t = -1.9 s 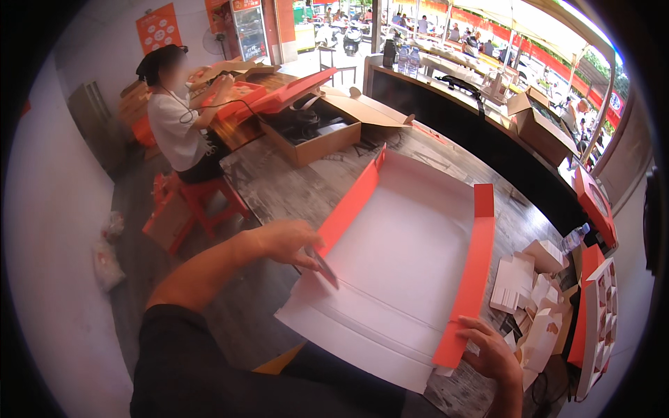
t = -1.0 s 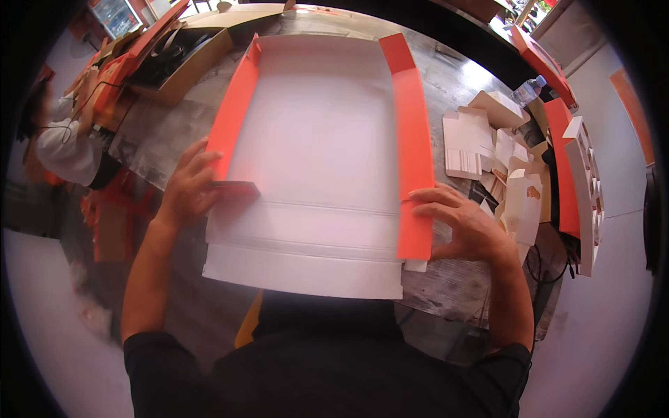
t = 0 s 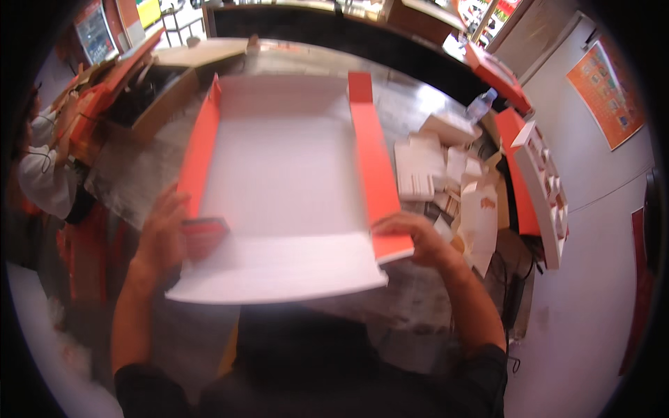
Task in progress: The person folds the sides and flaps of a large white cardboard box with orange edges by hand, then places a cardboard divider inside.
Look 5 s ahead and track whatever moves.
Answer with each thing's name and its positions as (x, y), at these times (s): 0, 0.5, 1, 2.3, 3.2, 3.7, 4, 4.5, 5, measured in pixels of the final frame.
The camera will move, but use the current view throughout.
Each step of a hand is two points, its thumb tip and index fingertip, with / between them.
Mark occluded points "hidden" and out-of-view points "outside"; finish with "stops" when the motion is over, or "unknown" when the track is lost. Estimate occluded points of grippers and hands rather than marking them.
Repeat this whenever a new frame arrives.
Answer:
large white and orange cardboard box: (285, 183) (282, 189) (264, 188) (274, 169) (266, 169) (271, 169) (273, 176) (276, 182) (277, 186)
left hand: (204, 246)/(184, 216) (206, 252)/(184, 221) (192, 233)/(194, 219) (204, 223)/(207, 212) (201, 226)/(204, 220) (206, 223)/(216, 205) (206, 232)/(214, 219) (209, 246)/(221, 235) (201, 257)/(215, 242)
right hand: (384, 255)/(378, 235) (386, 234)/(379, 224) (400, 270)/(381, 236) (378, 215)/(388, 199) (358, 218)/(357, 198) (358, 218)/(347, 211) (363, 230)/(348, 221) (369, 242)/(359, 237) (380, 247)/(365, 242)

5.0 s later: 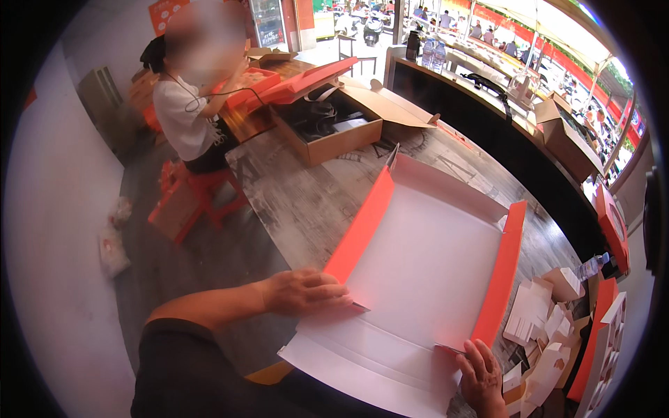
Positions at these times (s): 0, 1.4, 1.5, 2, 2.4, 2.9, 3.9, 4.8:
large white and orange cardboard box: (423, 280) (423, 266) (423, 265) (425, 262) (428, 256) (426, 255) (419, 258) (416, 256)
left hand: (324, 300)/(347, 298) (336, 306)/(335, 301) (337, 306)/(334, 301) (340, 296)/(331, 247) (343, 286)/(343, 260) (351, 302)/(344, 278) (402, 341)/(391, 319) (403, 353)/(403, 330)
right hand: (466, 365)/(461, 357) (470, 364)/(471, 355) (470, 363)/(472, 354) (482, 357)/(490, 343) (471, 356)/(484, 341) (451, 362)/(467, 348) (427, 354)/(443, 341) (415, 356)/(425, 339)

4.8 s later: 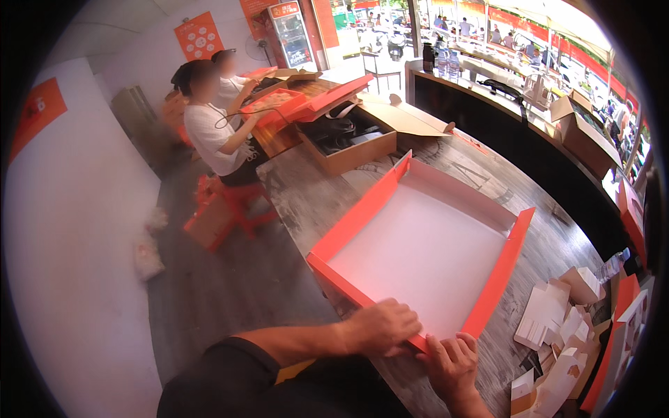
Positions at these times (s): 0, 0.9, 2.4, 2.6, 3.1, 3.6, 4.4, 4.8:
large white and orange cardboard box: (423, 256) (408, 265) (414, 259) (418, 257) (427, 256) (436, 254) (418, 259) (414, 261)
left hand: (409, 351)/(410, 328) (386, 352)/(369, 334) (330, 253)/(337, 212) (337, 241)/(347, 203) (349, 212)/(368, 183) (366, 194)/(391, 173) (383, 189)/(413, 175) (383, 188)/(412, 177)
right hand: (420, 354)/(431, 337) (493, 303)/(498, 286) (423, 355)/(420, 333) (447, 364)/(435, 337) (442, 366)/(437, 352) (425, 364)/(415, 348) (444, 364)/(434, 348) (460, 366)/(449, 349)

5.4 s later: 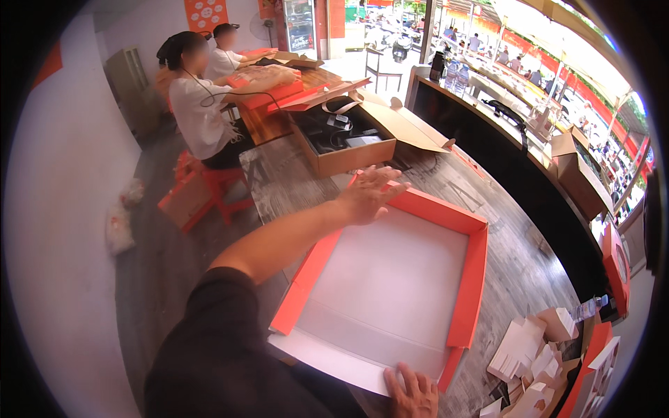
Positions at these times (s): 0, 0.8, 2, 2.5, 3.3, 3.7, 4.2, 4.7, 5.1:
left hand: (383, 210)/(407, 184) (305, 282)/(309, 242) (273, 301)/(293, 306) (279, 309)/(291, 308) (283, 315)/(278, 316) (283, 316)/(280, 318) stops
right hand: (395, 395)/(390, 370) (436, 385)/(457, 355) (433, 394)/(430, 391) (423, 396)/(420, 398) (423, 403)/(422, 402) (427, 403)/(424, 402) (431, 402)/(430, 401) stops

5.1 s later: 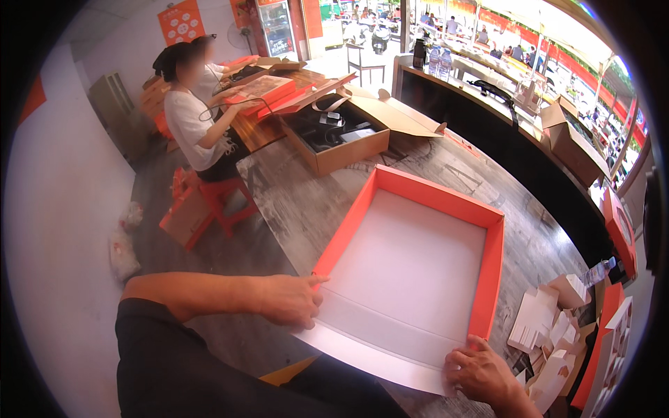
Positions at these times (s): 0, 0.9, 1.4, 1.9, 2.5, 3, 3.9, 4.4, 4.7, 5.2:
large white and orange cardboard box: (410, 266) (410, 265) (408, 260) (410, 261) (417, 260) (417, 259) (418, 256) (417, 254) stops
left hand: (299, 322)/(294, 321) (298, 320)/(296, 319) (319, 318)/(321, 315) (342, 307)/(344, 300) (354, 284)/(369, 256) (370, 306)/(381, 279) (371, 311)/(378, 282) (369, 310)/(381, 286) (345, 290)/(354, 285) (337, 283)/(341, 277)
right hand: (459, 382)/(455, 382) (454, 374)/(457, 376) (454, 373)/(456, 377) (454, 373)/(457, 374) (455, 372)/(459, 374) (454, 374)/(457, 372) (445, 336)/(444, 328) (454, 334)/(452, 328) (458, 338)/(457, 334) (472, 340)/(464, 333)

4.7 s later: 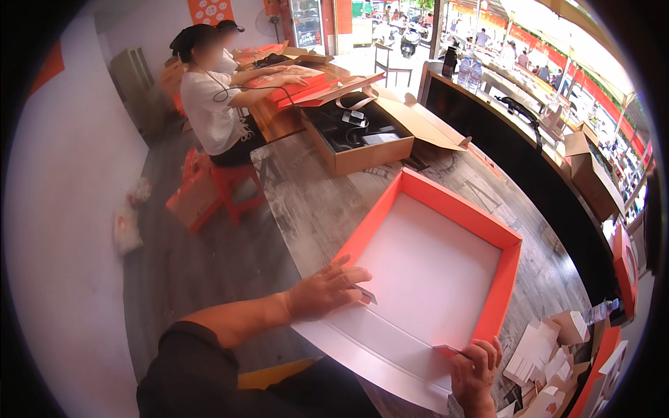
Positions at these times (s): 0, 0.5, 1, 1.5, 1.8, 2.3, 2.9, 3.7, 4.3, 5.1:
large white and orange cardboard box: (426, 272) (427, 267) (430, 267) (430, 267) (430, 264) (437, 260) (440, 255) (439, 266) (443, 272) (437, 274)
left hand: (350, 300)/(360, 297) (342, 291)/(347, 286) (307, 296)/(349, 283) (308, 307)/(353, 280) (330, 302)/(355, 278) (345, 282)/(350, 250) (346, 278)/(336, 226) (347, 302)/(346, 280) (353, 298)/(351, 279) (412, 332)/(390, 316)
right hand: (457, 363)/(456, 359) (470, 366)/(463, 358) (460, 389)/(461, 361) (452, 393)/(462, 358) (451, 373)/(463, 351) (461, 358)/(496, 337) (460, 356)/(505, 331) (461, 374)/(481, 356) (458, 368)/(464, 354) (435, 357)/(454, 359)

